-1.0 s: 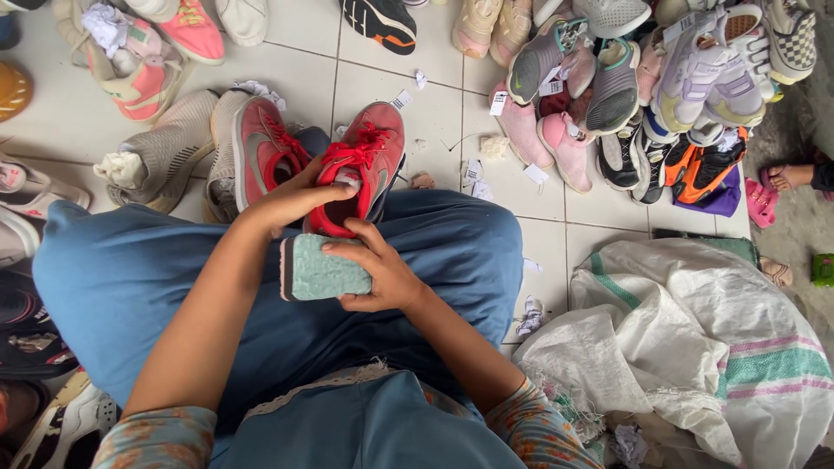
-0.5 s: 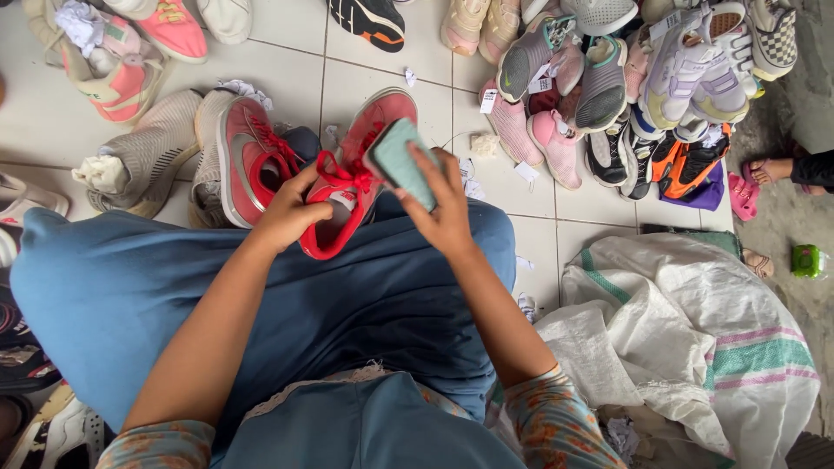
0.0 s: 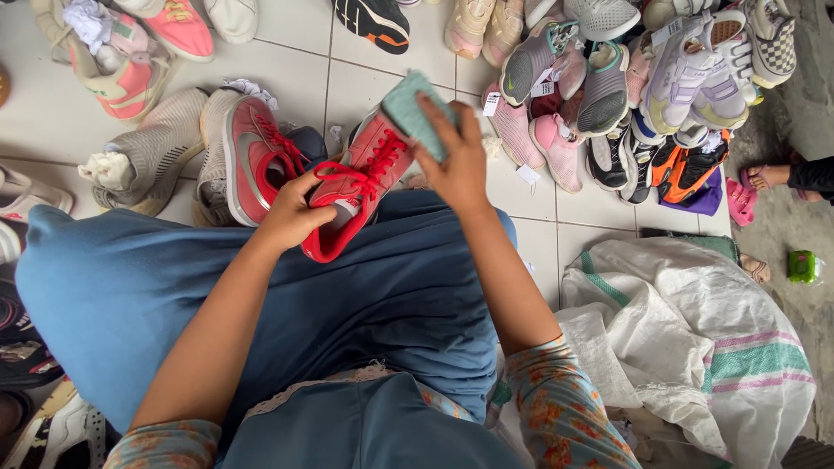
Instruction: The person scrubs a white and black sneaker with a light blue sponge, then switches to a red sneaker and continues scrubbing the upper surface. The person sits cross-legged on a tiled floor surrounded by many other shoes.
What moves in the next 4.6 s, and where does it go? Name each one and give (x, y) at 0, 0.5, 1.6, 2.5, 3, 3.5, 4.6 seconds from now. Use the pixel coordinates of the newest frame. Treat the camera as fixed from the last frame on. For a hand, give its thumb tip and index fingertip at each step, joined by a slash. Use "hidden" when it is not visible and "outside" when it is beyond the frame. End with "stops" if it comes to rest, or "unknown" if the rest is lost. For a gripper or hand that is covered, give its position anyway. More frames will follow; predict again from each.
red sneaker with red laces: (364, 180) (360, 172) (348, 147) (353, 161) (357, 172) (356, 161) (345, 146)
light blue sponge: (418, 115) (405, 149) (400, 167) (412, 113) (382, 127) (418, 137) (392, 183)
left hand: (334, 217)/(347, 177) (333, 214)/(341, 171) (325, 201)/(324, 159) (329, 207)/(334, 166) (330, 211)/(335, 161) (332, 208)/(336, 168) (322, 197)/(317, 154)
right hand: (411, 144)/(417, 102) (406, 168)/(424, 127) (385, 191)/(412, 157) (406, 150)/(412, 103) (395, 155)/(386, 107) (408, 164)/(425, 121) (382, 201)/(405, 167)

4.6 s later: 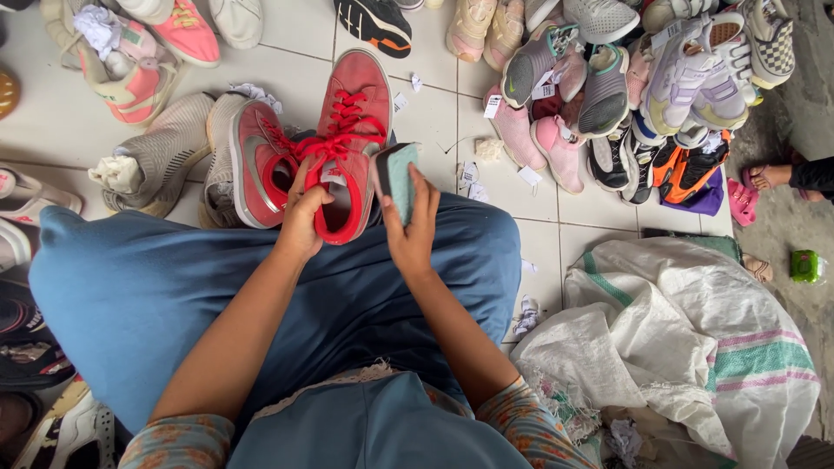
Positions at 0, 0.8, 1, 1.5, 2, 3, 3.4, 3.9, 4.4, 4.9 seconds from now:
red sneaker with red laces: (349, 147) (358, 159) (361, 168) (361, 185) (369, 174) (353, 152) (354, 153) (353, 150) (365, 166) (362, 200)
light blue sponge: (396, 182) (396, 146) (422, 117) (387, 139) (438, 140) (386, 182) (405, 183) (389, 178) (431, 117) (379, 156)
left hand: (327, 197)/(322, 155) (333, 203)/(334, 164) (339, 208)/(342, 161) (345, 213)/(352, 168) (340, 210)/(346, 164) (331, 200)/(327, 161) (332, 196)/(327, 156) (330, 194)/(323, 152) (342, 209)/(345, 160) (348, 216)/(351, 180)
right hand: (386, 201)/(409, 167) (398, 171)/(410, 128) (412, 153)/(418, 110) (399, 168)/(384, 120) (426, 164)/(445, 125) (384, 197)/(410, 162) (393, 199)/(417, 166) (385, 196)/(407, 159) (421, 148)/(431, 105) (395, 182)/(368, 137)

